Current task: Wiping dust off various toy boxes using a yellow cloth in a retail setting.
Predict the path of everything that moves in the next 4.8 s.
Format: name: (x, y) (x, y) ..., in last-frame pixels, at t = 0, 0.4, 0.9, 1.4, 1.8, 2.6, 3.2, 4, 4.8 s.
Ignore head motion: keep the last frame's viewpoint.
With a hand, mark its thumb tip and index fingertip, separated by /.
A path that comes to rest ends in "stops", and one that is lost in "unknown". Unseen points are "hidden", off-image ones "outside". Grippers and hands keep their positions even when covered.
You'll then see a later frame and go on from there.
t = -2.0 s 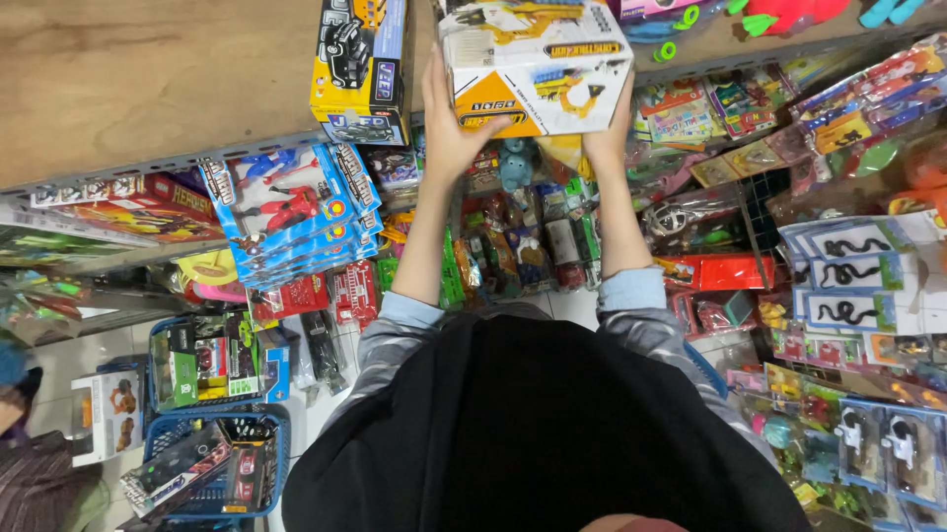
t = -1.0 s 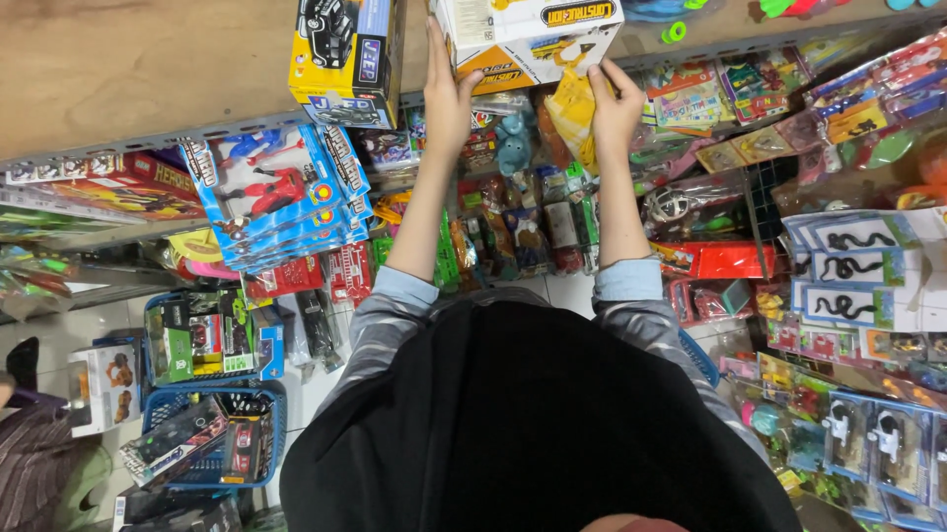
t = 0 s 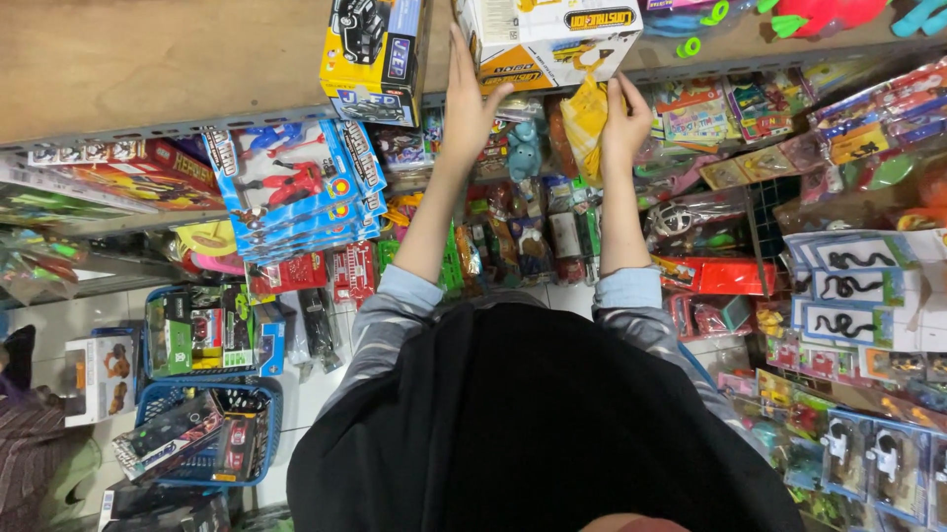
white and yellow construction toy box: (549, 40) (574, 43) stops
yellow and black toy jeep box: (373, 55) (373, 55) (409, 57) (646, 236) (759, 412) (735, 491) (724, 450) (721, 415) (685, 403)
yellow cloth: (584, 124) (583, 191) (589, 273) (700, 365) (732, 452) outside (842, 524) (712, 488) (685, 494)
left hand: (508, 77)/(454, 18) (442, 96)/(340, 84) (434, 124)/(327, 98) (577, 282)/(544, 212) (667, 403)/(677, 345) (668, 440)/(671, 390) (658, 398)/(682, 422) (649, 367)/(675, 394) (629, 371)/(655, 393)
right hand: (615, 81)/(618, 70) (615, 163)/(616, 159) (633, 255)/(631, 249) (749, 385)/(750, 378) (678, 415)/(722, 438) (790, 523)/outside (823, 518)/outside (694, 498)/(728, 480) (655, 492)/(694, 482)

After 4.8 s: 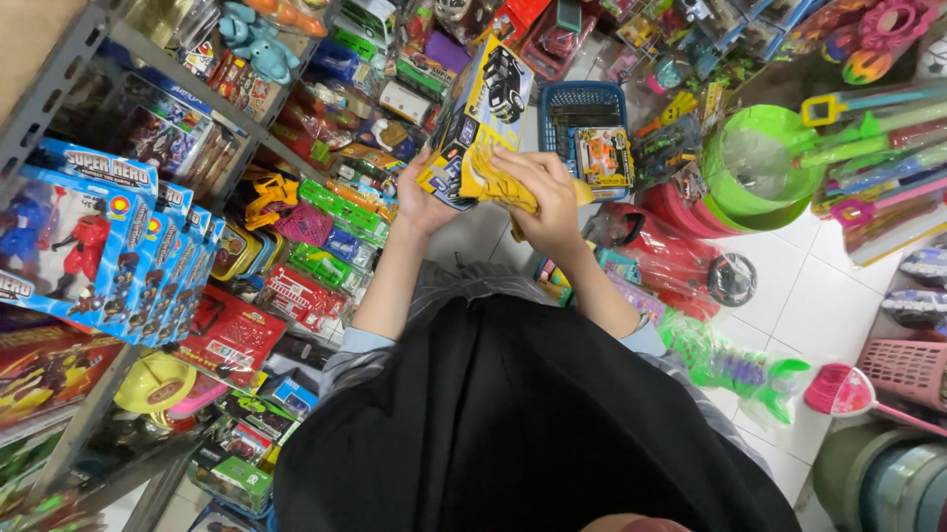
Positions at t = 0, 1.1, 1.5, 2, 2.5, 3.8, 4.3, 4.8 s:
yellow and black toy jeep box: (478, 118) (499, 146) (516, 159) (549, 131) (559, 110) (412, 112) (415, 113) (419, 104)
yellow cloth: (506, 177) (528, 142) (606, 125) (561, 233) (533, 215) (368, 174) (372, 170) (425, 105)
left hand: (429, 149)/(467, 140) (441, 185)/(477, 173) (473, 198)/(477, 144) (514, 197)/(507, 113) (500, 175)/(441, 115) (291, 133)/(315, 112) (341, 138)/(333, 109) (367, 137)/(356, 110)
right hand: (496, 203)/(494, 162) (517, 166)/(517, 122) (604, 104)/(619, 69) (578, 168)/(554, 157) (577, 161)/(555, 133) (336, 198)/(282, 164) (376, 204)/(319, 188) (418, 125)/(399, 78)

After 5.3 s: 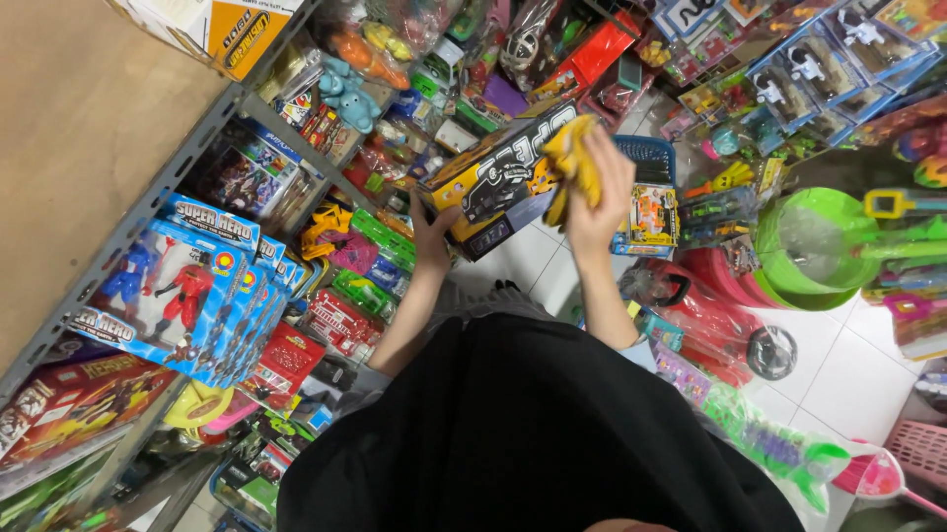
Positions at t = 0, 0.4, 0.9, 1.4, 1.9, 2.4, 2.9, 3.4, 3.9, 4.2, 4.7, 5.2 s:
yellow and black toy jeep box: (503, 174) (508, 174) (513, 175) (546, 164) (536, 194) (552, 195) (529, 182) (498, 179) (491, 187) (476, 173) (498, 200) (509, 195)
yellow cloth: (571, 163) (547, 170) (656, 157) (540, 223) (584, 156) (560, 198) (655, 124) (624, 197) (597, 178) (584, 199) (600, 179) (618, 213)
left hand: (455, 207)/(430, 173) (458, 214)/(428, 168) (459, 221)/(424, 177) (523, 247)/(482, 175) (519, 261)/(480, 197) (521, 285)/(484, 204) (503, 247)/(462, 188) (407, 186)/(436, 160) (409, 191)/(439, 165) (394, 187)/(424, 159) (419, 196)/(442, 172) (433, 209)/(436, 165)
right hand: (573, 176)/(584, 138) (548, 193)/(537, 148) (660, 140)/(696, 113) (542, 243)/(511, 216) (594, 181)/(584, 143) (563, 212)/(548, 178) (659, 125)/(674, 83) (623, 203)/(639, 165) (587, 166)/(595, 134) (578, 189)/(582, 160) (596, 165)/(602, 132) (633, 175)/(631, 153)

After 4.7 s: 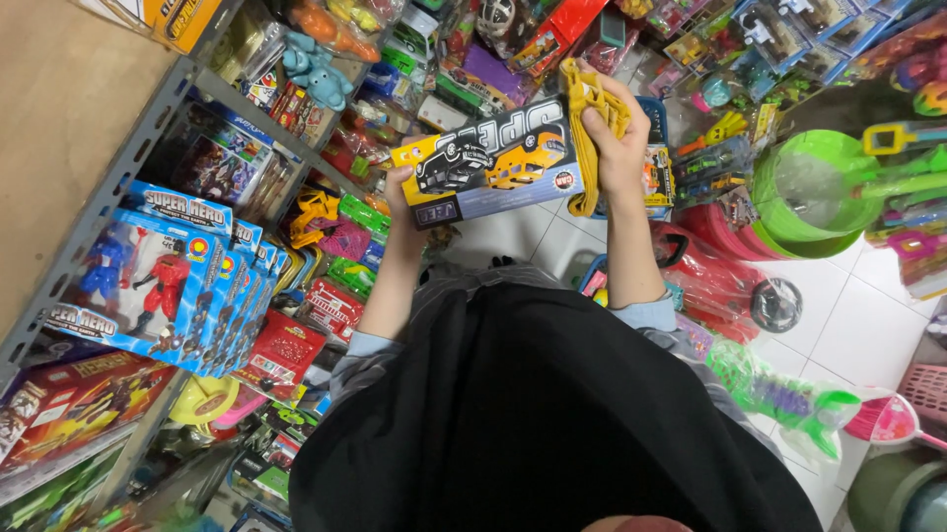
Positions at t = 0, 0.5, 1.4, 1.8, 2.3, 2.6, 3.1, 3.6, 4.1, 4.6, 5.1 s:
yellow and black toy jeep box: (488, 163) (498, 153) (527, 106) (534, 116) (516, 110) (500, 138) (483, 129) (504, 112) (526, 108) (542, 109) (525, 101)
yellow cloth: (590, 126) (613, 165) (538, 222) (597, 183) (579, 182) (672, 132) (596, 145) (609, 114) (546, 162) (540, 166) (548, 161)
left hand: (407, 166)/(429, 140) (422, 175)/(421, 131) (458, 197)/(427, 131) (455, 175)/(431, 114) (445, 147)/(459, 124) (421, 158)/(444, 143) (413, 160)/(437, 134) (459, 157)/(412, 112) (468, 159)/(427, 119) (437, 149)/(457, 148) (441, 167)/(457, 146)
right hand: (585, 110)/(588, 75) (624, 124)/(621, 102) (564, 175)/(539, 144) (564, 148)/(631, 93) (546, 191)/(548, 171) (665, 125)/(732, 114) (583, 141)/(590, 118) (584, 125)/(574, 107) (498, 174)/(476, 149) (487, 212)/(463, 195) (478, 193)/(462, 182)

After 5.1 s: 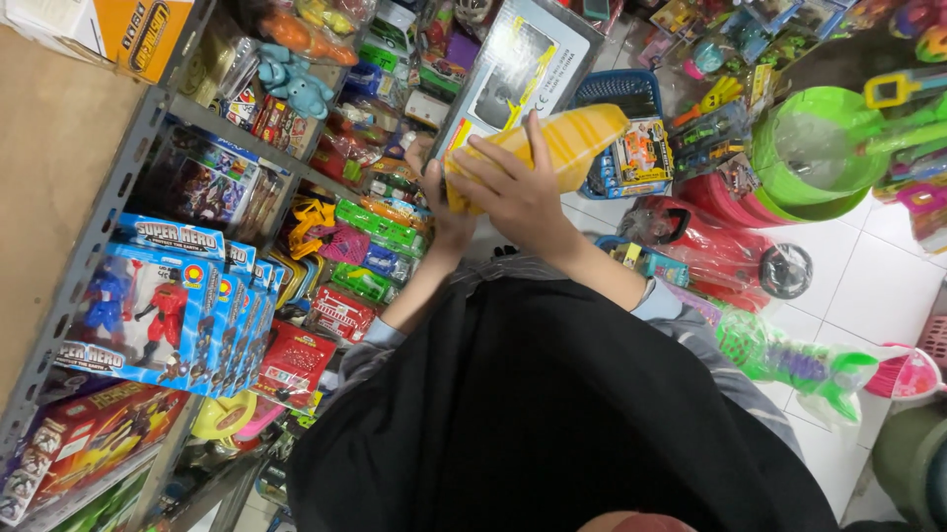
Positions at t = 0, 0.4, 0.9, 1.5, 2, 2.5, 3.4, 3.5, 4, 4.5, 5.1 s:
yellow and black toy jeep box: (512, 92) (492, 131) (491, 119) (455, 139) (397, 121) outside outside outside outside outside hidden
yellow cloth: (540, 151) (597, 57) (522, 154) (585, 42) (511, 130) outside outside outside outside outside (390, 90)
left hand: (432, 166)/(446, 143) (437, 189)/(422, 157) (475, 196)/(410, 166) (443, 210)/(374, 200) (374, 197)/(340, 156) (202, 26)/outside outside (93, 2)/outside (110, 38)/outside (160, 39)/(51, 48) (395, 104)/(368, 72)
right hand: (471, 190)/(454, 180) (556, 68)/(526, 46) (462, 202)/(435, 194) (578, 25)/outside (470, 87)/(456, 44) outside outside outside outside outside (359, 7)/outside

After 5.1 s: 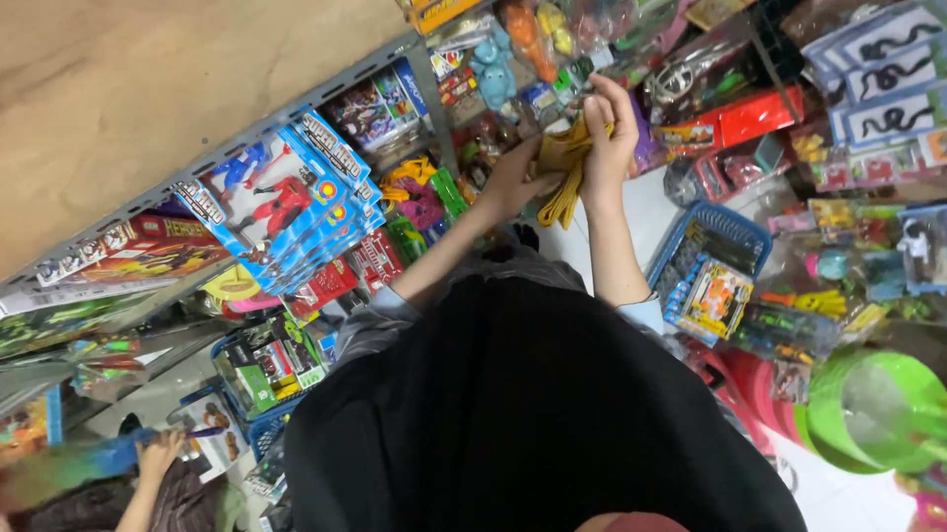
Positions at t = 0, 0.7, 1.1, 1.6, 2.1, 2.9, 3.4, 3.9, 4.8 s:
yellow cloth: (567, 166) (575, 259) (633, 323) (650, 391) (629, 382) (465, 323) (374, 246) (446, 274) outside
blue Super Hero figure pack: (266, 195) (266, 195) (266, 195) (266, 195) (266, 195) (266, 195) (294, 204) (368, 215) (556, 484)
left hand: (561, 177)/(556, 137) (567, 263)/(563, 246) (596, 349)/(588, 309) (623, 413)/(617, 378) (608, 413)/(594, 377) (447, 342)/(428, 312) (384, 372)/(378, 348) (396, 363)/(393, 339) (517, 368)/(545, 333)
right hand: (593, 98)/(598, 77) (583, 261)/(595, 234) (639, 340)/(651, 318) (663, 403)/(666, 382) (638, 391)/(638, 371) (480, 270)/(470, 266) (363, 245)/(371, 241) (456, 240)/(447, 245) outside

